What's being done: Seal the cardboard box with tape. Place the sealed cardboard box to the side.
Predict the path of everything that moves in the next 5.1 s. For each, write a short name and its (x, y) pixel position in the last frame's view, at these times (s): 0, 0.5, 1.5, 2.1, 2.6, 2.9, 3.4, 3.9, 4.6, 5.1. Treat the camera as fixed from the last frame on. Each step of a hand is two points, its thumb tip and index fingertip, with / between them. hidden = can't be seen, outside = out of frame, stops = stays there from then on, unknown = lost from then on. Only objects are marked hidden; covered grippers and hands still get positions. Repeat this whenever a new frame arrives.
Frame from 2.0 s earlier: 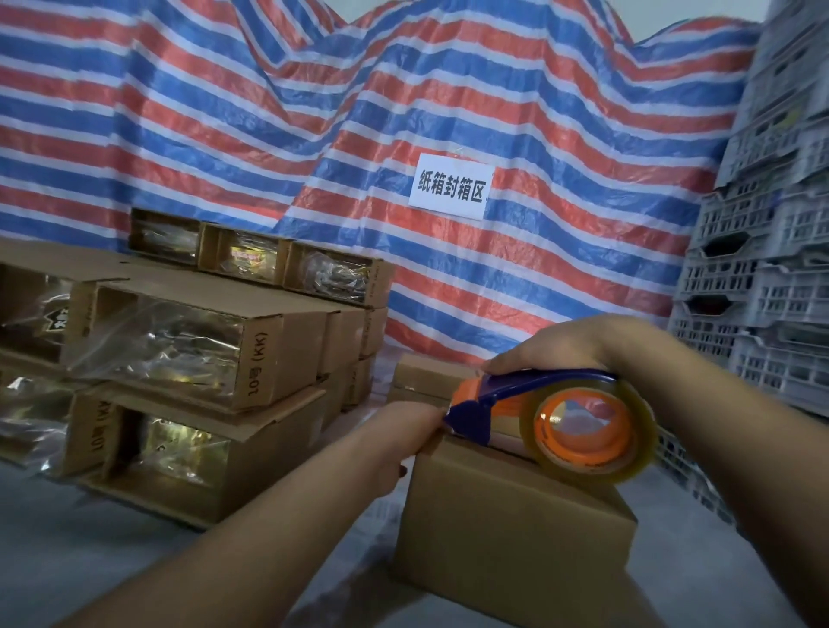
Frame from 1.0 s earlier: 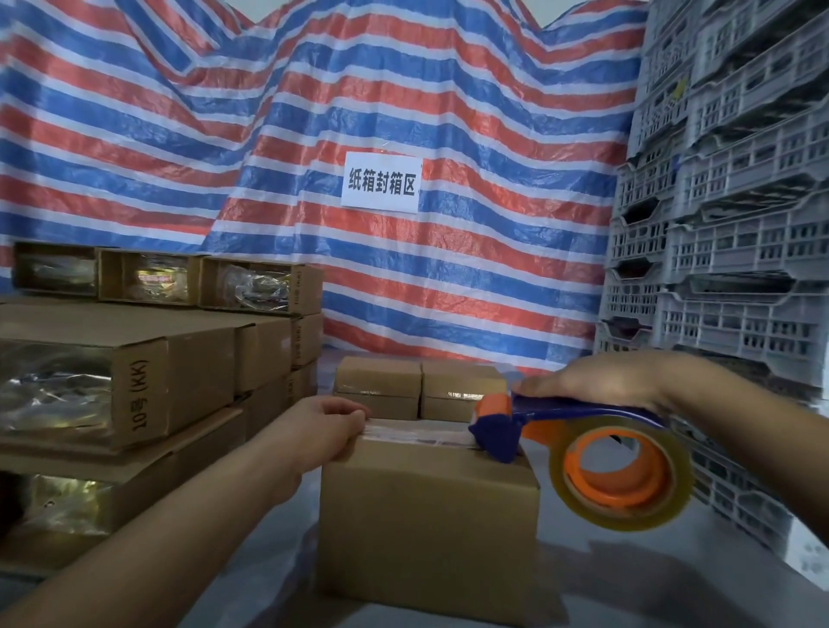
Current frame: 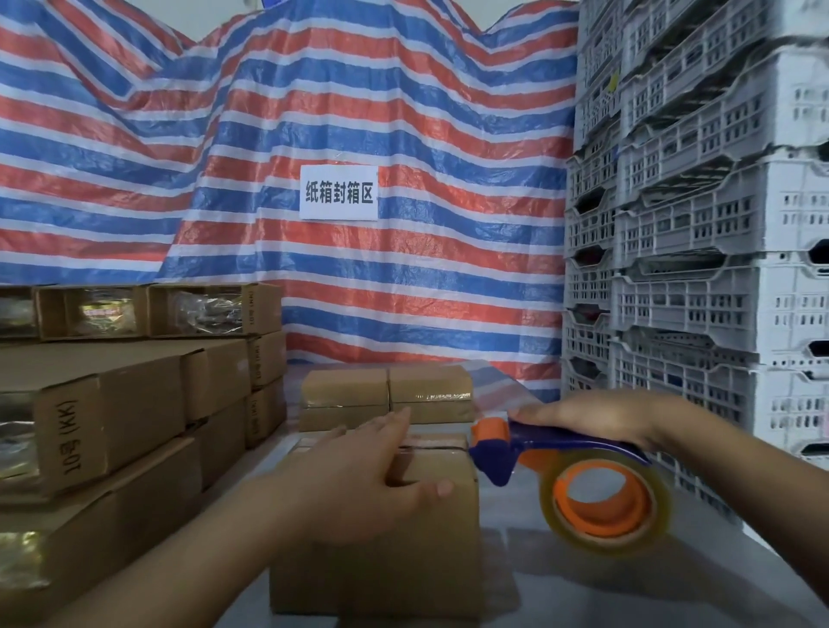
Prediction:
blue and orange tape dispenser: (575, 477) (646, 475) (628, 529) (658, 556) stops
small brown cardboard box: (376, 524) (373, 524) (375, 528) (379, 527) (377, 532) (378, 524) (378, 522) (440, 450) (541, 418) (523, 394)
left hand: (453, 479)/(420, 398) (510, 494)/(495, 423) (500, 532)/(488, 476) (485, 540)/(468, 408) (425, 415)/(417, 350) (301, 433)/(309, 425) (306, 454)/(314, 448) (392, 412)/(389, 432) (525, 394)/(479, 369) (511, 378)/(480, 343)
right hand: (507, 406)/(524, 450) (565, 400)/(579, 442) (587, 497)/(668, 523) (473, 410)/(461, 445) (468, 438)/(451, 462) (450, 448)/(438, 468) (440, 454)/(440, 469) (468, 403)/(480, 426) (570, 384)/(589, 413) (528, 394)/(542, 364)

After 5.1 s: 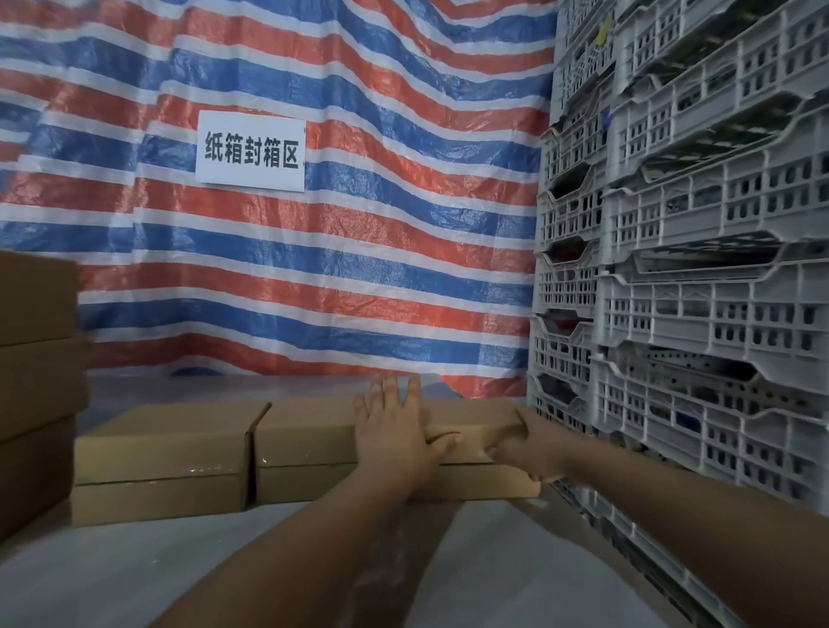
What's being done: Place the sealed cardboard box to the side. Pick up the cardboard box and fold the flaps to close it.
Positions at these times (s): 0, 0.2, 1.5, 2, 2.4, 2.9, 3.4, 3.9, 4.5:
small brown cardboard box: (477, 451) (464, 442) (403, 552) stops
small brown cardboard box: (34, 298) (34, 298) (34, 298) (34, 298) (34, 298) (34, 298) (34, 298) outside (7, 258)
left hand: (458, 427)/(413, 367) (446, 423)/(412, 380) (285, 360)/(278, 388) unknown
right hand: (485, 453)/(508, 399) (476, 443)/(494, 392) (426, 369)/(453, 393) unknown

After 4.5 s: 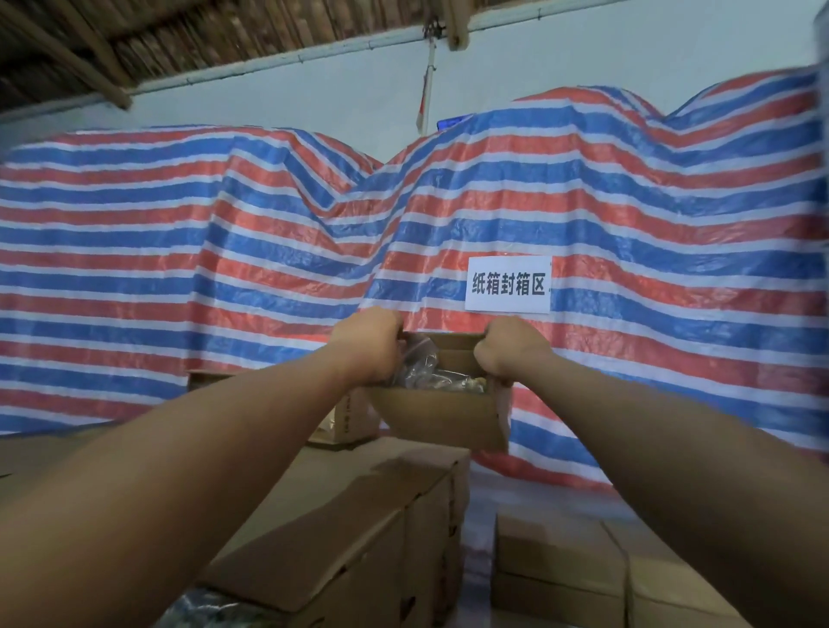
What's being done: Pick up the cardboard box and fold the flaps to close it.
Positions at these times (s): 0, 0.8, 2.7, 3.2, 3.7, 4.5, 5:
small brown cardboard box: (438, 391) outside outside outside outside outside outside
left hand: (402, 341)/(400, 340) outside/(756, 587) outside outside outside outside outside
right hand: (490, 348)/(489, 357) outside outside outside outside outside outside

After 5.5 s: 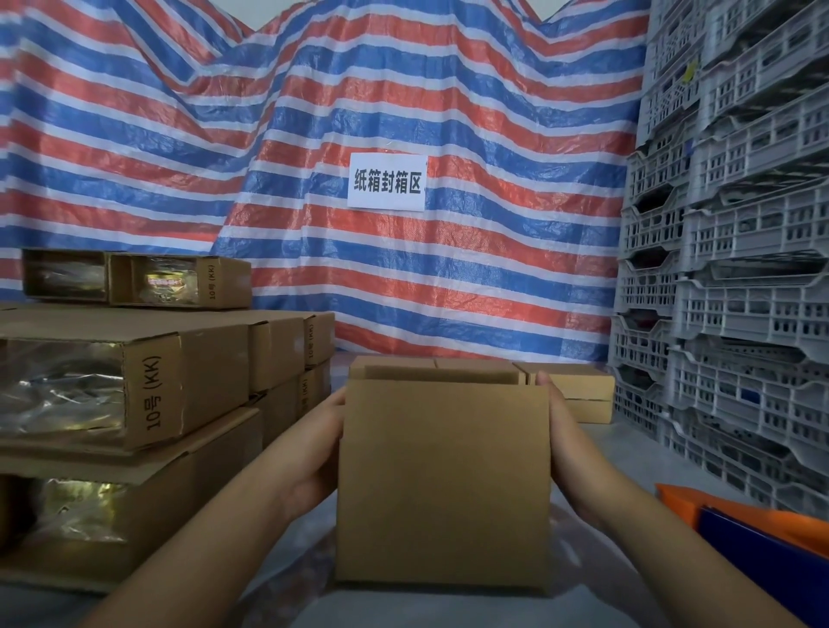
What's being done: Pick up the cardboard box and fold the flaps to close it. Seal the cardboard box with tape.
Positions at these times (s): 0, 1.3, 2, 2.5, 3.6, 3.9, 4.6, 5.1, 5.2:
blue and orange tape dispenser: (751, 544) (751, 544) (751, 544) (751, 544) (751, 544) (751, 544) (765, 566) (564, 304) (523, 297)
small brown cardboard box: (444, 482) (445, 501) (444, 499) (444, 497) (442, 506) (439, 505) (440, 516) (443, 507) (442, 507)
left hand: (380, 402)/(397, 409) (372, 409)/(379, 400) (368, 407)/(358, 351) (385, 388)/(399, 394) (490, 475)/(472, 405) (482, 464)/(460, 421) (489, 470)/(461, 426) (468, 413)/(465, 411) (457, 405)/(461, 416)
right hand: (528, 367)/(491, 402) (501, 412)/(485, 415) (507, 416)/(509, 354) (506, 408)/(495, 399) (451, 417)/(444, 419) (469, 376)/(476, 414) (695, 535)/(769, 559) (549, 241)/(550, 304) (524, 217)/(515, 297)

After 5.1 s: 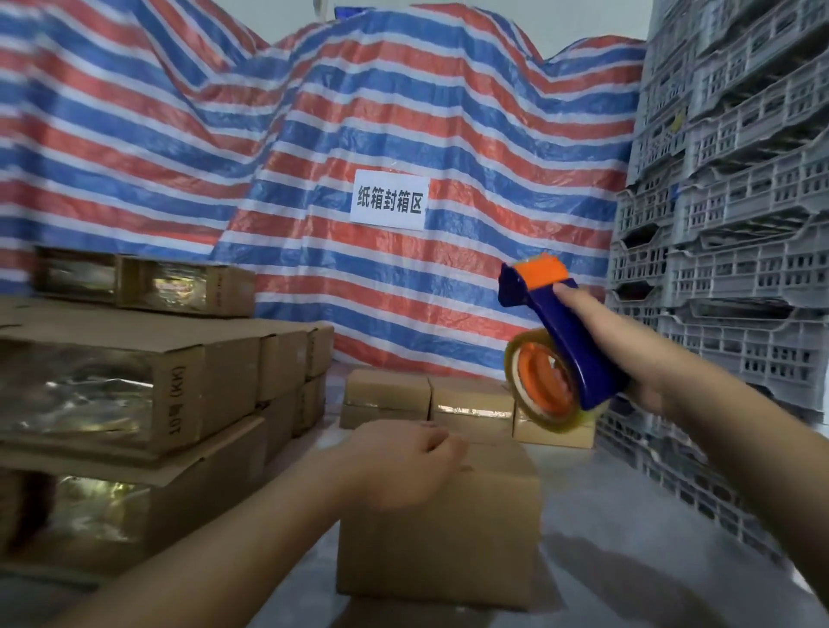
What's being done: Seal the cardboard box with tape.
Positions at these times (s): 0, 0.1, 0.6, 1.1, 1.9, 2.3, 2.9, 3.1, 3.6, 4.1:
blue and orange tape dispenser: (560, 347) (525, 340) (503, 380) (495, 380) (469, 382) (486, 388) (459, 391) (440, 395) (423, 404) (423, 406)
left hand: (467, 435)/(462, 432) (457, 427)/(458, 436) (444, 393)/(452, 410) (426, 329)/(443, 367) (403, 371)/(403, 373) (374, 384)/(374, 380) (336, 393)/(342, 402) (337, 421)/(339, 440) (344, 439)/(348, 460) (362, 451)/(358, 481)
right hand: (547, 285)/(544, 339) (527, 265)/(514, 331) (499, 311)/(482, 373) (479, 314)/(470, 370) (447, 310)/(444, 357) (453, 337)/(461, 368) (422, 339)/(431, 359) (405, 351)/(410, 367) (400, 354)/(406, 372) (414, 377)/(405, 375)

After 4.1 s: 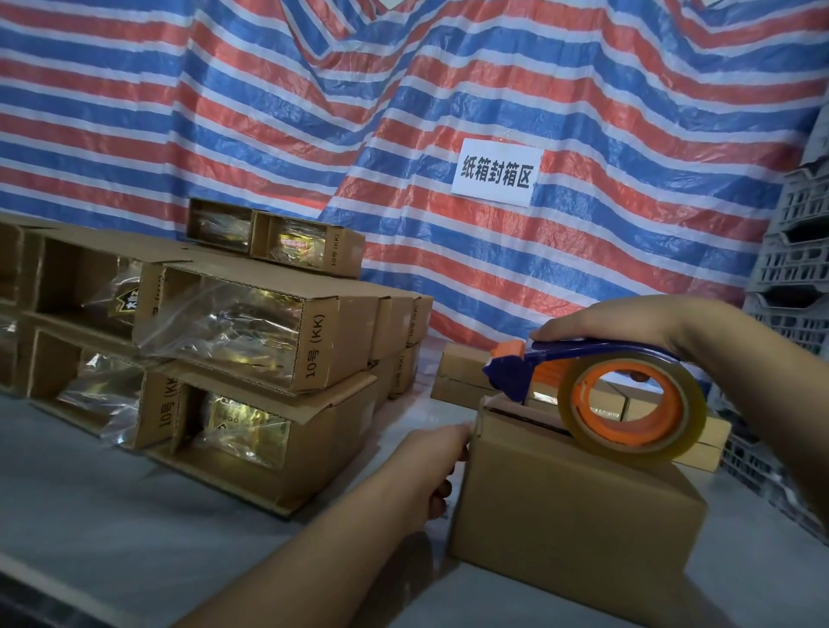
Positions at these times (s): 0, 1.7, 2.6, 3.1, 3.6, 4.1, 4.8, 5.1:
blue and orange tape dispenser: (604, 394) (731, 445) (787, 444) (791, 473) outside outside outside outside
small brown cardboard box: (576, 510) (586, 514) (598, 513) (601, 515) (589, 512) (600, 512) (590, 512) (591, 512)
left hand: (474, 427)/(469, 457) (492, 393)/(489, 412) (602, 489)/(554, 409) (678, 495)/(602, 405) (674, 523)/(610, 422) (717, 521)/(670, 396) (700, 557)/(699, 443) (706, 559)/(698, 448)
right hand: (544, 359)/(533, 356) (638, 392)/(646, 405) (671, 375)/(717, 418) (675, 389)/(716, 439) (735, 392)/(737, 423) (728, 434)/(730, 471) (718, 469)/(756, 480) (738, 513)/(787, 486)

